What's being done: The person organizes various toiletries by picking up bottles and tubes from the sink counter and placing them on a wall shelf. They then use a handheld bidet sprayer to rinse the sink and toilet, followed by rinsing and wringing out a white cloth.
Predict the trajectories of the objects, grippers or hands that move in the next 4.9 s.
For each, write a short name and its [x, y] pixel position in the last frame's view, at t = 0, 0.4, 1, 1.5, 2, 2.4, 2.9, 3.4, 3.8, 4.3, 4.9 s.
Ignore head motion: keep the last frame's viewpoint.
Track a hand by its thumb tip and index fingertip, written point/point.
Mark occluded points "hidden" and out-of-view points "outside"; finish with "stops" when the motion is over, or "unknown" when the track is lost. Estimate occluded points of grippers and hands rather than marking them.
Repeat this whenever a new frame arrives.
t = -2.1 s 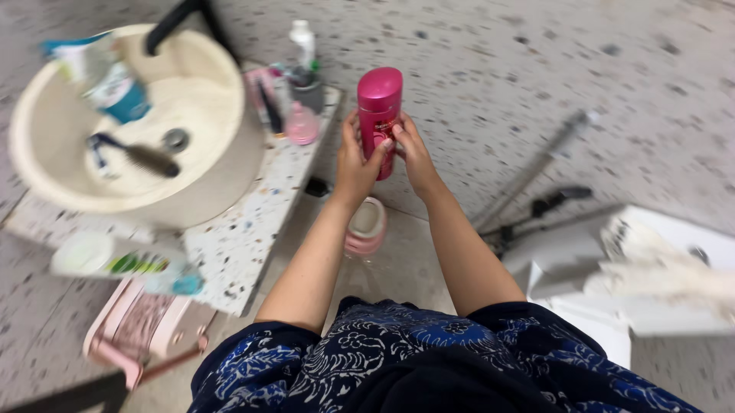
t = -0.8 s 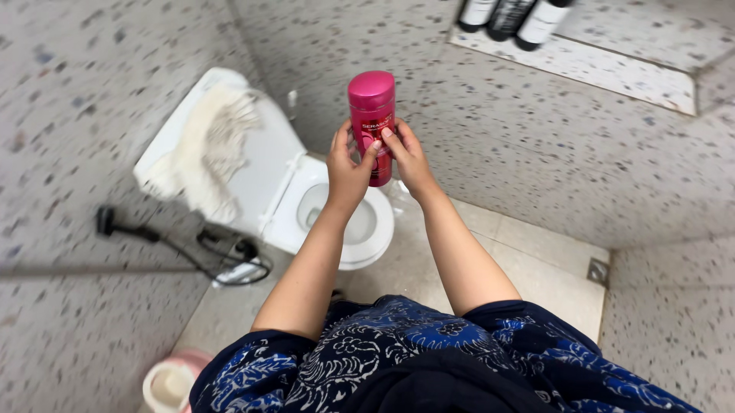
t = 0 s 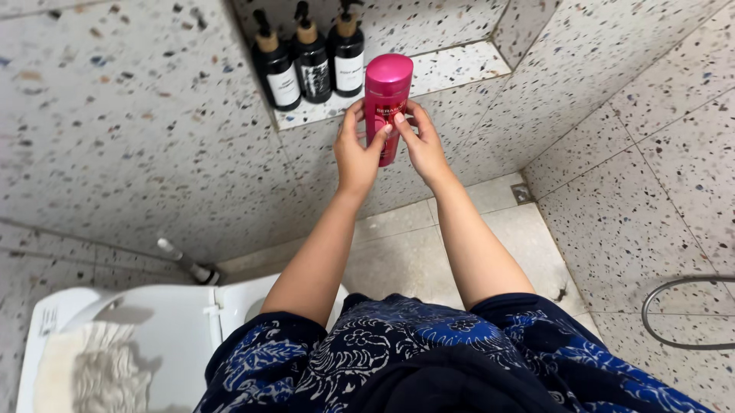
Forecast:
pink shampoo bottle: [386, 108] [387, 68] [368, 51] [362, 52] [365, 45] stops
left hand: [387, 128]/[365, 101] [397, 71]/[374, 54] [394, 34]/[374, 20] [389, 36]/[371, 20] [363, 55]/[353, 52] [286, 130]/[269, 134] outside outside outside unknown
right hand: [397, 116]/[397, 101] [404, 63]/[409, 51] [397, 30]/[399, 18] [388, 38]/[396, 18] [386, 60]/[384, 62] [324, 91]/[299, 98] [194, 376]/[158, 378] outside outside outside outside

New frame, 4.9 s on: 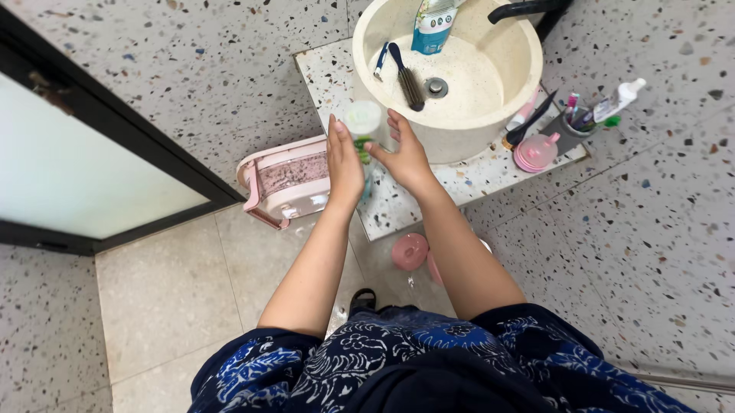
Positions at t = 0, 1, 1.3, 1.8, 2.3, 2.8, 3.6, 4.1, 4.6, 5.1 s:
white bottle with green label: [363, 138] [510, 169] [610, 295] outside outside outside hidden hidden hidden hidden
left hand: [337, 126]/[332, 116] [514, 147]/[518, 130] [639, 294]/[639, 267] outside outside outside unknown
right hand: [367, 148]/[393, 111] [504, 169]/[529, 150] [613, 296]/[653, 288] outside outside outside unknown

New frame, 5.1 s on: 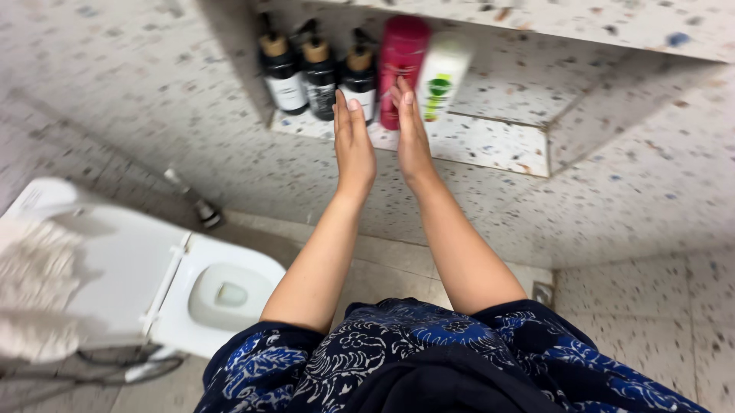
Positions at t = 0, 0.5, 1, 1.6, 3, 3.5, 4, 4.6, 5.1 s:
left hand: [354, 103]/[339, 91] [93, 272]/[126, 234] outside outside outside outside outside outside outside
right hand: [410, 97]/[403, 81] [179, 202]/[184, 180] outside outside outside outside outside outside outside

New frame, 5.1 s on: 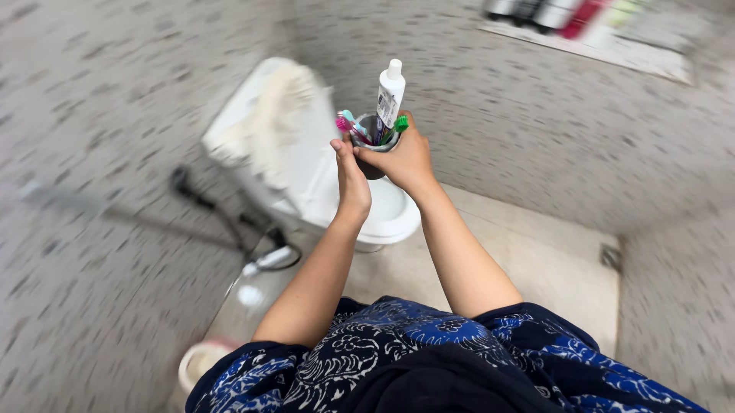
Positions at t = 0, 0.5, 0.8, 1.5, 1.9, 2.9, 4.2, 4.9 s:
gray cup with toothbrushes and toothpaste: [374, 145] [555, 127] [599, 95] [695, 59] [731, 31] [723, 15] outside hidden
left hand: [333, 142]/[347, 126] [524, 105]/[528, 108] [576, 67]/[574, 81] [674, 39]/[666, 60] [714, 18]/[697, 33] [710, 5]/[694, 19] [582, 26]/[538, 30] [385, 377]/[317, 351]
right hand: [357, 152]/[386, 123] [539, 124]/[575, 114] [587, 88]/[621, 84] [682, 52]/[717, 53] [711, 27]/outside [699, 19]/outside outside/[576, 5] [380, 239]/[325, 244]

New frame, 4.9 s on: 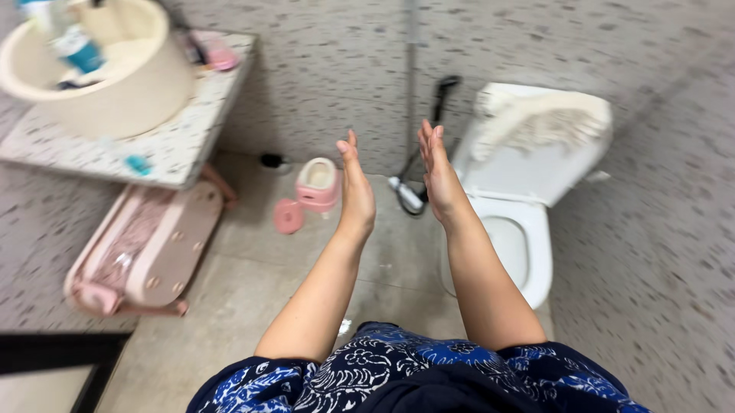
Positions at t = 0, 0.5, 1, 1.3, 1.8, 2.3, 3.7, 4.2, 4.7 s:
navy facial wash tube: [196, 48] [196, 48] [196, 48] [196, 48] [196, 48] [196, 48] [434, 63] [572, 245] outside
left hand: [342, 146]/[348, 131] [209, 119]/[228, 114] [174, 43]/[189, 53] [171, 34]/[186, 49] [171, 14]/[188, 23] outside/[171, 10] [410, 35]/[418, 39] [556, 221]/[565, 225] [707, 393]/[713, 398]
right hand: [443, 132]/[426, 123] [289, 83]/[297, 83] [231, 33]/[247, 27] [217, 24]/[233, 14] [197, 6]/outside [186, 9]/[182, 1] [421, 44]/[422, 47] [567, 236]/[567, 237] outside

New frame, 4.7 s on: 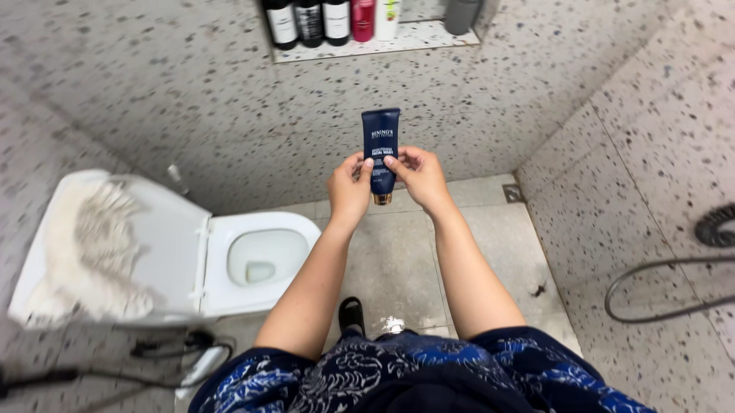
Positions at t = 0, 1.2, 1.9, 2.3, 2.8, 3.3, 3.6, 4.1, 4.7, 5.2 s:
navy facial wash tube: [381, 153] [425, 23] [411, 9] [412, 8] [413, 1] [413, 1] [413, 1] hidden hidden hidden
left hand: [370, 159]/[371, 154] [415, 29]/[412, 19] [409, 30]/[398, 10] [412, 27]/[399, 6] [398, 6]/[380, 5] [313, 20]/[302, 31] [245, 90]/[235, 97] outside outside outside
right hand: [387, 159]/[385, 157] [428, 25]/[430, 20] [416, 11]/[417, 7] [414, 16]/[416, 9] [428, 6]/[433, 5] [364, 1]/[343, 18] [286, 45]/[264, 64] [93, 299]/[84, 310] outside outside

